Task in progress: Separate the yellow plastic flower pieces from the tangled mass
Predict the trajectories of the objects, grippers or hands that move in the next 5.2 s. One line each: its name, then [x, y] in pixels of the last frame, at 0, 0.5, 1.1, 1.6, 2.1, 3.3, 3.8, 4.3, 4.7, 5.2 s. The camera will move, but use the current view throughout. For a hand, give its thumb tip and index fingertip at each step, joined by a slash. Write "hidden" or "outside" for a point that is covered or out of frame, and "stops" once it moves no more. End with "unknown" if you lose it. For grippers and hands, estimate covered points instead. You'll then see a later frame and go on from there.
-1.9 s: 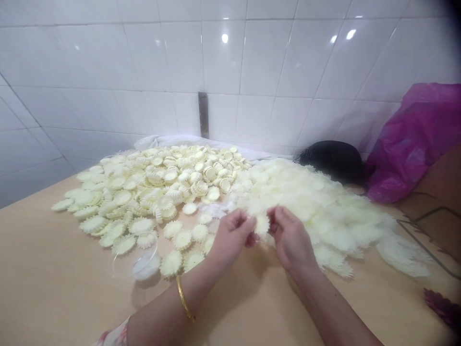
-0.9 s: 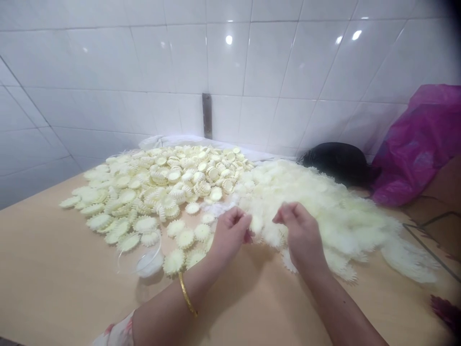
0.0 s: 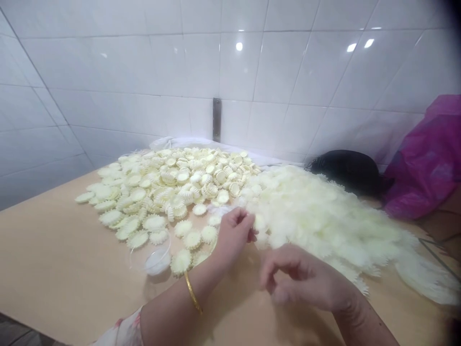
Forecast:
stack of pale yellow flower pieces: [259, 224] [265, 231] [266, 229] [269, 231] [268, 230] [265, 237] [269, 228] [268, 228] [261, 232] [264, 224]
left hand: [256, 217]/[252, 225] [263, 219]/[257, 233] [263, 219]/[262, 229] [268, 229]/[270, 231] [268, 227]/[264, 232] [264, 230]/[264, 238] [267, 224]/[263, 225] [268, 224]/[264, 224] [259, 228]/[260, 231] [262, 220]/[262, 224]
right hand: [268, 270]/[272, 281] [270, 219]/[274, 236] [268, 221]/[273, 235] [283, 210]/[277, 240] [270, 218]/[279, 236] [270, 227]/[264, 234] [274, 220]/[274, 227] [272, 220]/[272, 230] [267, 228]/[264, 235] [274, 222]/[271, 226]

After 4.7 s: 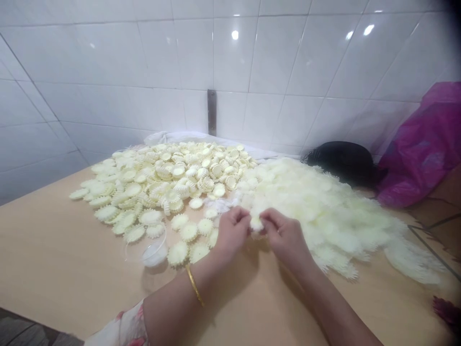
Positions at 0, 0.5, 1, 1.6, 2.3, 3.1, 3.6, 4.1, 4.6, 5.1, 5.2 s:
stack of pale yellow flower pieces: [256, 223] [259, 215] [258, 221] [258, 223] [257, 220] [258, 217] [256, 221] [256, 217] [251, 215] stops
left hand: [254, 219]/[255, 222] [256, 211]/[256, 216] [254, 220]/[251, 218] [262, 218]/[259, 228] [258, 217]/[256, 222] [261, 218]/[257, 224] [258, 220]/[255, 224] [260, 216]/[257, 218] [260, 217]/[251, 225] [255, 210]/[255, 220] [250, 205]/[259, 217]
right hand: [262, 219]/[259, 225] [268, 213]/[265, 217] [264, 211]/[261, 214] [263, 217]/[260, 225] [265, 213]/[259, 219] [267, 215]/[264, 219] [262, 216]/[258, 217] [263, 213]/[262, 216] [260, 213]/[254, 219] [255, 220]/[255, 219] [258, 221]/[258, 219]

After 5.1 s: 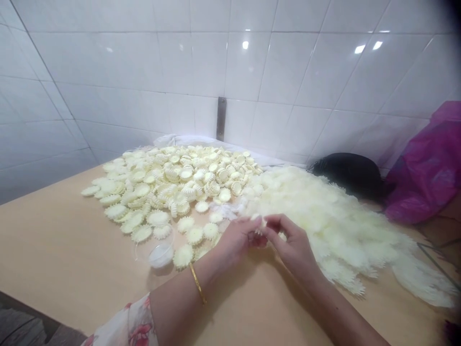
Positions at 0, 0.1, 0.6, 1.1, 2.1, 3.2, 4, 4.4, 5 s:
stack of pale yellow flower pieces: [259, 225] [259, 225] [278, 226] [277, 229] [276, 233] [268, 228] [266, 229] [273, 232] [273, 233]
left hand: [264, 218]/[263, 227] [259, 212]/[267, 224] [272, 206]/[277, 229] [277, 228]/[273, 233] [272, 240]/[267, 236] [275, 231]/[263, 232] [275, 227]/[264, 235] [271, 222]/[270, 227] [272, 227]/[267, 236]
right hand: [264, 228]/[263, 226] [266, 229]/[267, 227] [280, 224]/[284, 231] [281, 225]/[279, 235] [287, 221]/[287, 233] [279, 224]/[275, 220] [306, 212]/[305, 225] [285, 220]/[291, 227] [289, 217]/[284, 228]

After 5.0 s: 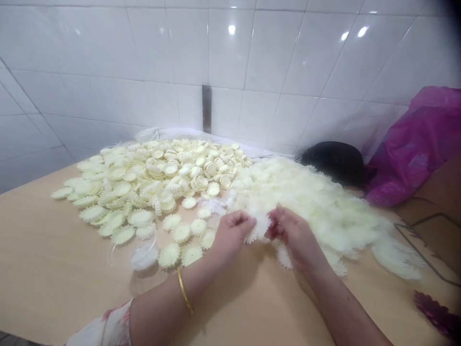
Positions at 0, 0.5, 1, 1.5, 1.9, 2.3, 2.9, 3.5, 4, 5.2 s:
stack of pale yellow flower pieces: [259, 226] [251, 220] [251, 225] [257, 227] [251, 227] [250, 234] [259, 228] [259, 231] [259, 228] [243, 217]
left hand: [258, 220]/[253, 229] [260, 226]/[253, 217] [250, 208]/[248, 216] [263, 224]/[253, 228] [255, 215]/[248, 227] [257, 216]/[250, 231] [259, 223]/[253, 225] [258, 222]/[254, 226] [266, 225]/[261, 236] [250, 216]/[247, 223]
right hand: [274, 209]/[269, 220] [293, 206]/[290, 202] [256, 225]/[258, 226] [263, 219]/[262, 215] [257, 225]/[257, 227] [255, 229]/[256, 235] [264, 222]/[267, 226] [262, 222]/[264, 226] [268, 222]/[262, 227] [270, 216]/[273, 222]

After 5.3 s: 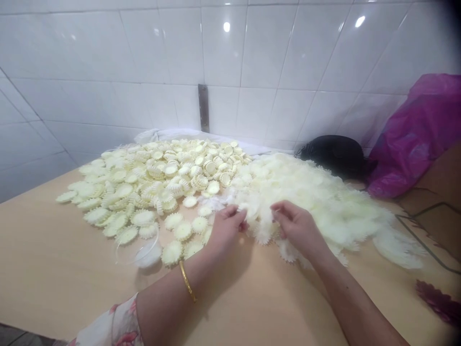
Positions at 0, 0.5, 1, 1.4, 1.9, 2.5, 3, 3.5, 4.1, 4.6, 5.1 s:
stack of pale yellow flower pieces: [243, 213] [249, 218] [250, 223] [252, 220] [260, 225] [258, 224] [259, 217] [262, 221] [262, 226] [256, 220] [258, 225]
left hand: [251, 210]/[246, 216] [258, 215]/[252, 216] [259, 215]/[251, 220] [251, 205]/[255, 219] [265, 220]/[256, 227] [257, 212]/[252, 230] [258, 214]/[255, 227] [260, 218]/[259, 228] [267, 219]/[253, 228] [258, 219]/[248, 222] [264, 219]/[246, 225]
right hand: [272, 211]/[271, 213] [270, 214]/[266, 217] [275, 209]/[275, 220] [257, 222]/[259, 225] [261, 217]/[265, 230] [261, 216]/[265, 228] [266, 211]/[268, 220] [264, 211]/[268, 219] [263, 215]/[266, 225] [267, 209]/[268, 220] [260, 217]/[266, 223]

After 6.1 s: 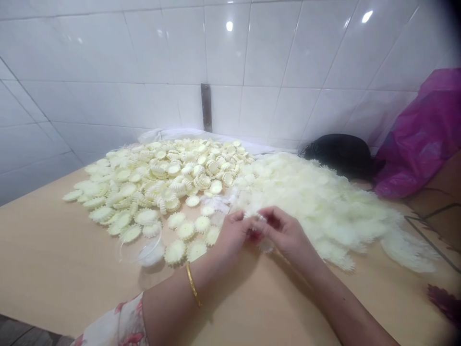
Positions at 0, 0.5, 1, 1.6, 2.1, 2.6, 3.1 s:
stack of pale yellow flower pieces: [256, 223] [260, 228] [262, 221] [257, 222] [264, 229] [266, 226] [267, 230]
left hand: [264, 224]/[252, 221] [272, 222]/[250, 225] [272, 222]/[261, 230] [270, 226]/[263, 230] [273, 224]/[258, 230] [274, 223]/[262, 230] [271, 225]/[265, 233]
right hand: [257, 222]/[259, 219] [262, 216]/[265, 228] [268, 211]/[271, 224] [262, 219]/[257, 220] [266, 214]/[267, 226] [272, 209]/[273, 223] [275, 206]/[276, 220]

